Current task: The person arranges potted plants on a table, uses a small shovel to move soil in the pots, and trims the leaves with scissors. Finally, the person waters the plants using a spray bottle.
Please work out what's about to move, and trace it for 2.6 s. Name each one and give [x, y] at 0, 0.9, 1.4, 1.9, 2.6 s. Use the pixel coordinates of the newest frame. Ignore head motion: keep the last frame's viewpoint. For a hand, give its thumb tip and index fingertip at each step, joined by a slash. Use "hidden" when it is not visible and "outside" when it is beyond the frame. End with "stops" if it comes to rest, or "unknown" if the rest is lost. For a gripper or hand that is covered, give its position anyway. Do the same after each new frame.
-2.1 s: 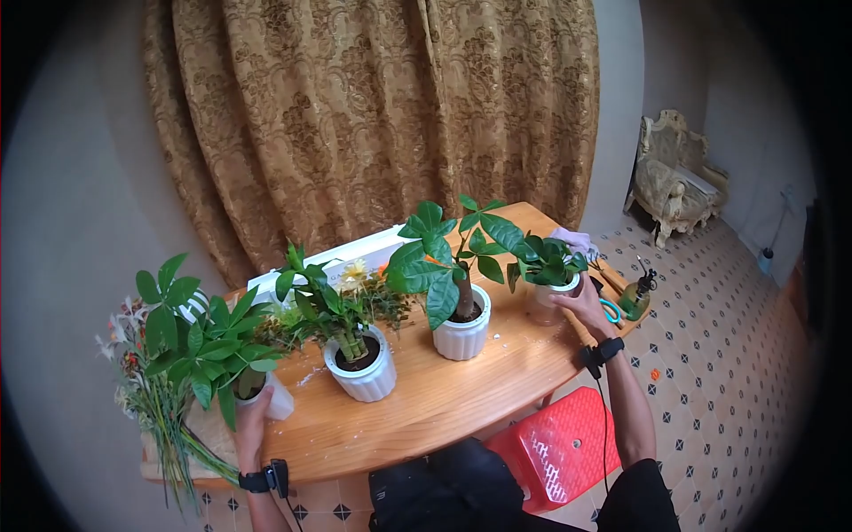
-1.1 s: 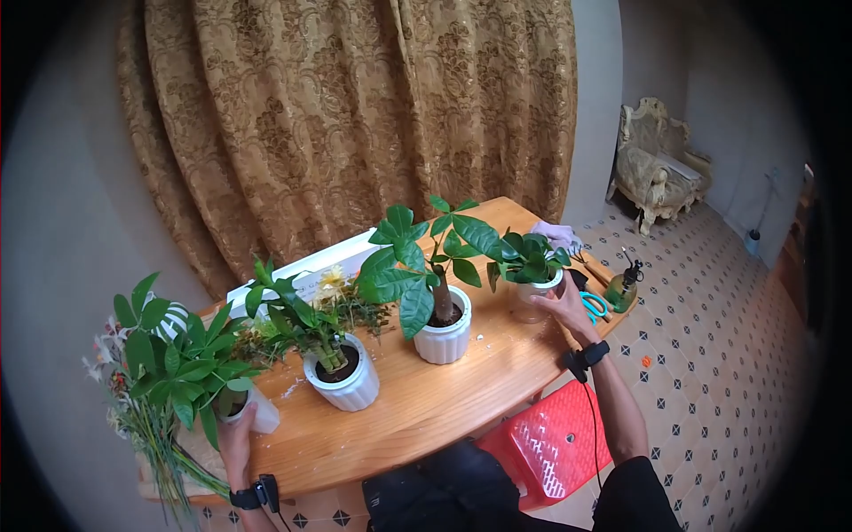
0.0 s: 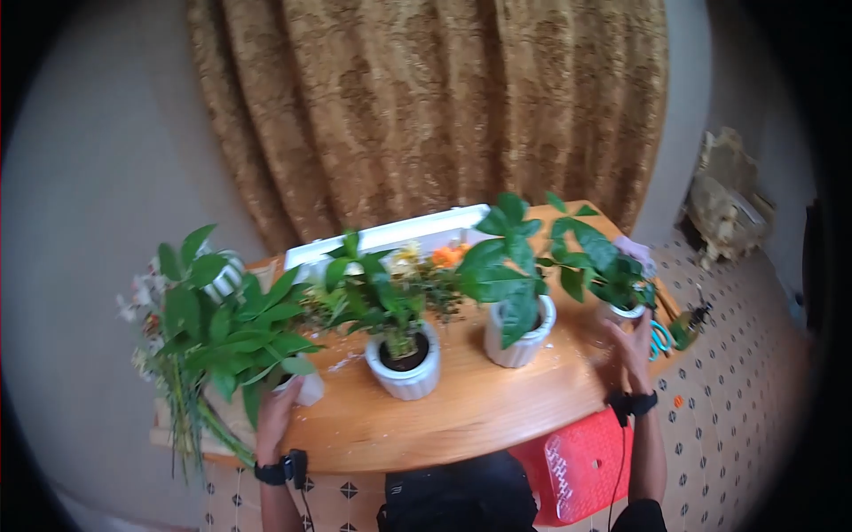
left hand: [299, 379]/[296, 371] [306, 398]/[283, 379] [310, 401]/[290, 382] [313, 411]/[282, 381] [275, 410]/[271, 406]
right hand: [605, 322]/[630, 296] [609, 340]/[637, 310] [622, 345]/[638, 327] [602, 360]/[604, 360] [667, 351]/[664, 354]

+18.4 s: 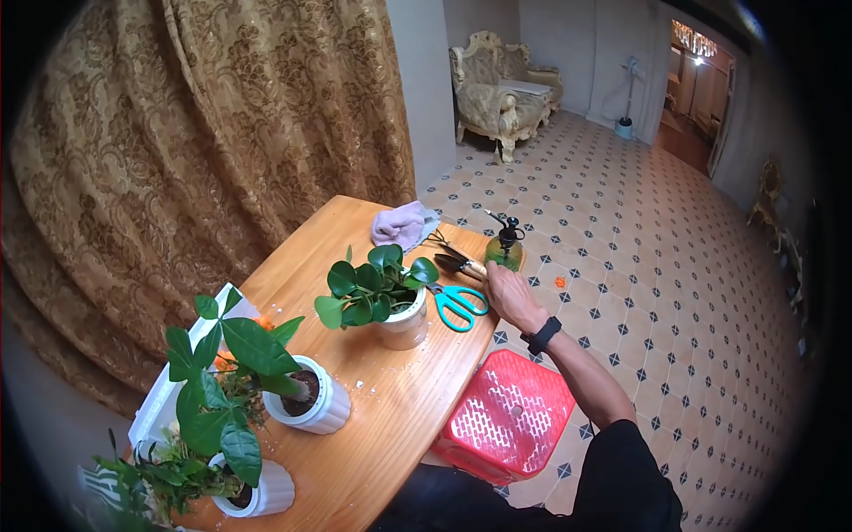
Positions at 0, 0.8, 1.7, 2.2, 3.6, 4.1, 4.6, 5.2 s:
wide black mini shovel with wooden handle: hidden hidden [323, 473] [320, 494] [339, 484] [456, 334] [465, 272] [454, 266]
narrow black mini shovel with wooden handle: hidden hidden [318, 503] [349, 477] [329, 517] outside outside [320, 526]

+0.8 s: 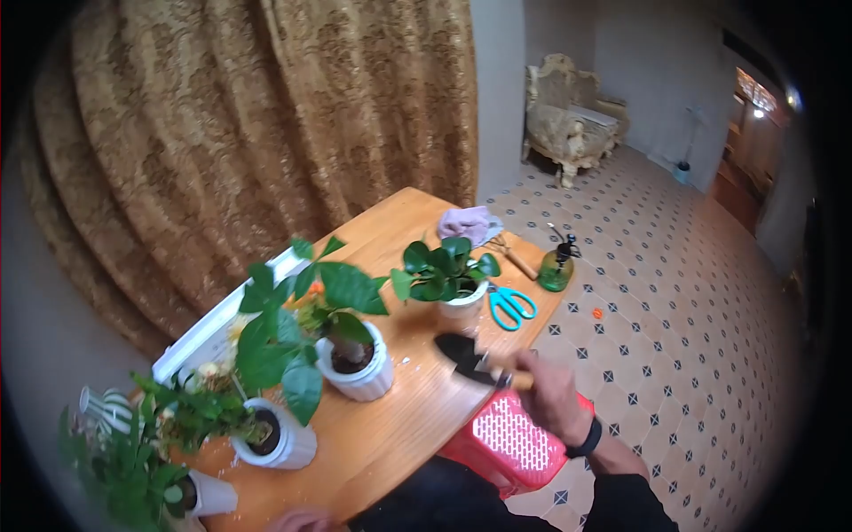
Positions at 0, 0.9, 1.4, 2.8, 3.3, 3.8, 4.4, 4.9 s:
wide black mini shovel with wooden handle: hidden [356, 435] [345, 456] [369, 448] [515, 321] [521, 277] [512, 269] [519, 297]
narrow black mini shovel with wooden handle: hidden [347, 461] [382, 442] [348, 480] [328, 490] [325, 493] [332, 489] [310, 502]

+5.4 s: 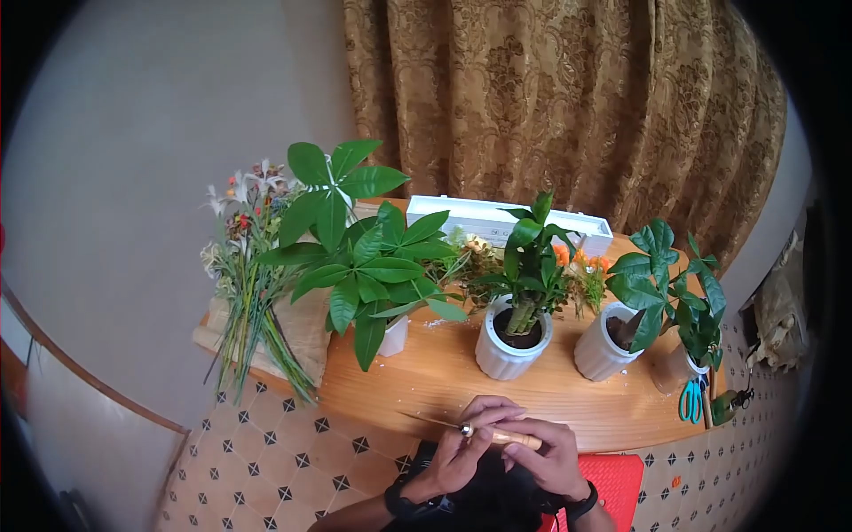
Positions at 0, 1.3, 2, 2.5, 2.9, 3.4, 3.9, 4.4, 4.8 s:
leafy money tree in smooth white pot: [369, 282] [404, 279] [403, 279] [399, 288] [387, 294] [378, 287] [379, 286] [404, 287] [404, 293]
narrow black mini shovel with wooden handle: [473, 431] [419, 335] [409, 335] [393, 351] [405, 343] [400, 332] [400, 327] [407, 326] [407, 330]
left hand: [488, 429]/[516, 411] [349, 271]/[369, 268] [359, 279]/[378, 275] [360, 296]/[370, 282] [367, 325]/[367, 297] [366, 322]/[367, 293] [364, 327]/[363, 291] [368, 323]/[369, 293] [370, 326]/[369, 297]
right hand: [502, 452]/[496, 427] [400, 343]/[416, 326] [396, 347]/[400, 319] [390, 356]/[383, 325] [398, 356]/[397, 320] [394, 344]/[394, 307] stops

